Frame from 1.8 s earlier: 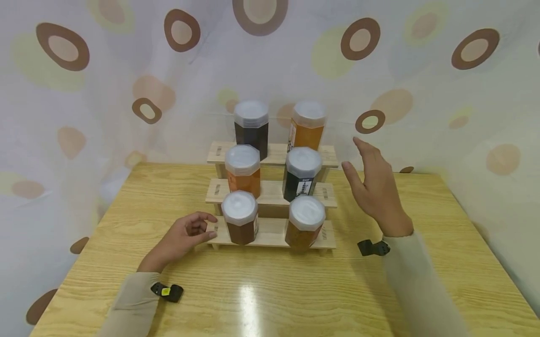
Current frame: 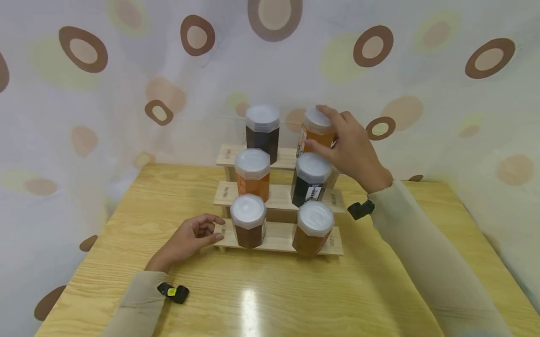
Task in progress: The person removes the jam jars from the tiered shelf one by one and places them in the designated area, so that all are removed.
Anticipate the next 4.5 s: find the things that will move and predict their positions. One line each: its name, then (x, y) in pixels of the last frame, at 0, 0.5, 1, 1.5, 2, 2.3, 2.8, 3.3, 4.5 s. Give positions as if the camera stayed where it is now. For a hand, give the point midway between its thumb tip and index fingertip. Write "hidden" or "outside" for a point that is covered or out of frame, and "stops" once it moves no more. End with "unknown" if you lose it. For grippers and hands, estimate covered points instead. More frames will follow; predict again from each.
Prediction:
amber yellow jam jar: (317, 132) (332, 129) (359, 130) (376, 133) (395, 140) (401, 147) (415, 155) (423, 168) (407, 195)
right hand: (316, 127) (329, 125) (348, 122) (370, 126) (392, 133) (401, 137) (416, 145) (426, 158) (411, 185)

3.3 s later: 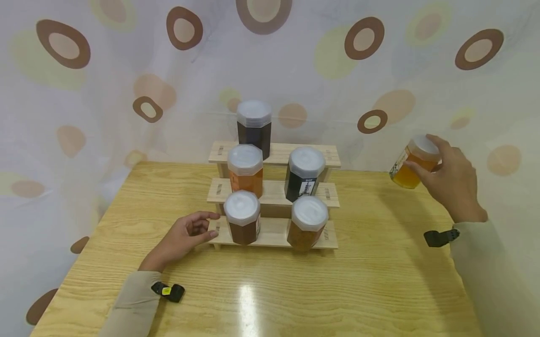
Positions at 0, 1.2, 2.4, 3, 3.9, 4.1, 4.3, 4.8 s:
amber yellow jam jar: (414, 162) (399, 188) (397, 192) (398, 192) (402, 188) stops
right hand: (417, 151) (403, 178) (400, 183) (404, 175) (379, 147) (361, 139) (346, 134) (312, 128)

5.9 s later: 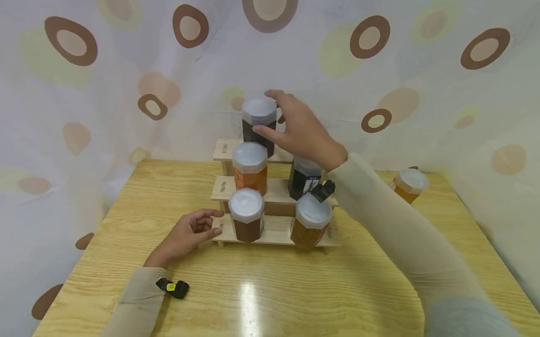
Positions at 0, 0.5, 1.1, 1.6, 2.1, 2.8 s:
dark purple jam jar: (259, 126) (259, 127) (263, 123) (273, 121) (297, 122) (332, 124)
right hand: (267, 115) (260, 118) (264, 112) (274, 108) (298, 109) (336, 111)

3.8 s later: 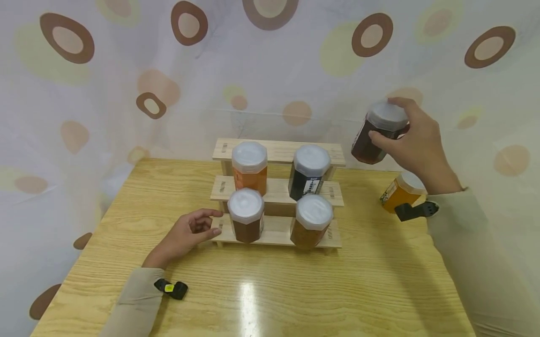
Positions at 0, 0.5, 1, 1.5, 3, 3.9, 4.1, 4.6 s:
dark purple jam jar: (378, 133) (381, 147) (370, 164) (363, 178) (361, 184) stops
right hand: (382, 120) (383, 136) (373, 154) (367, 167) (365, 175) (365, 160) (360, 157) (344, 156)

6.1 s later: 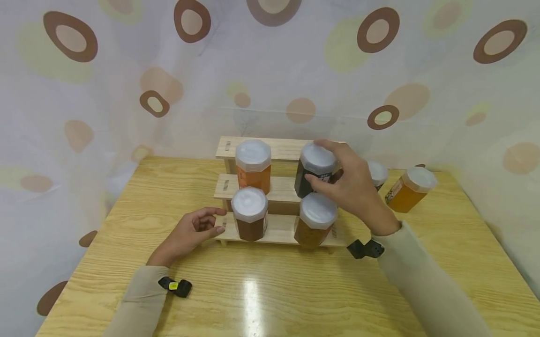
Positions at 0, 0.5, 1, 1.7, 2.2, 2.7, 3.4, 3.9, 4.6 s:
dark jam jar with white label: (315, 170) (324, 166) (340, 168) (371, 176) (404, 178) (428, 191) (426, 202) (424, 213) (421, 217)
right hand: (316, 161) (325, 156) (343, 158) (374, 164) (405, 167) (432, 178) (430, 190) (427, 202) (423, 206)

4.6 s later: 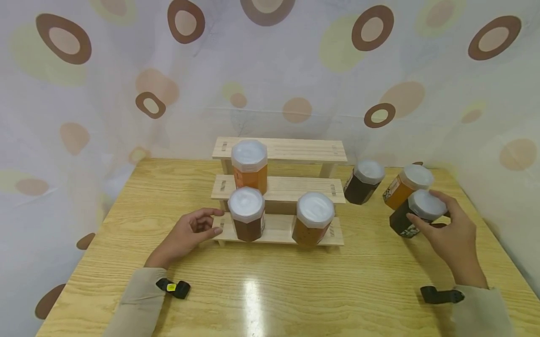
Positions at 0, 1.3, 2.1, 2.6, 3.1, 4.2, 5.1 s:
right hand: (420, 204) (430, 183) (371, 165) (331, 156) (292, 156) (252, 160) (255, 155)

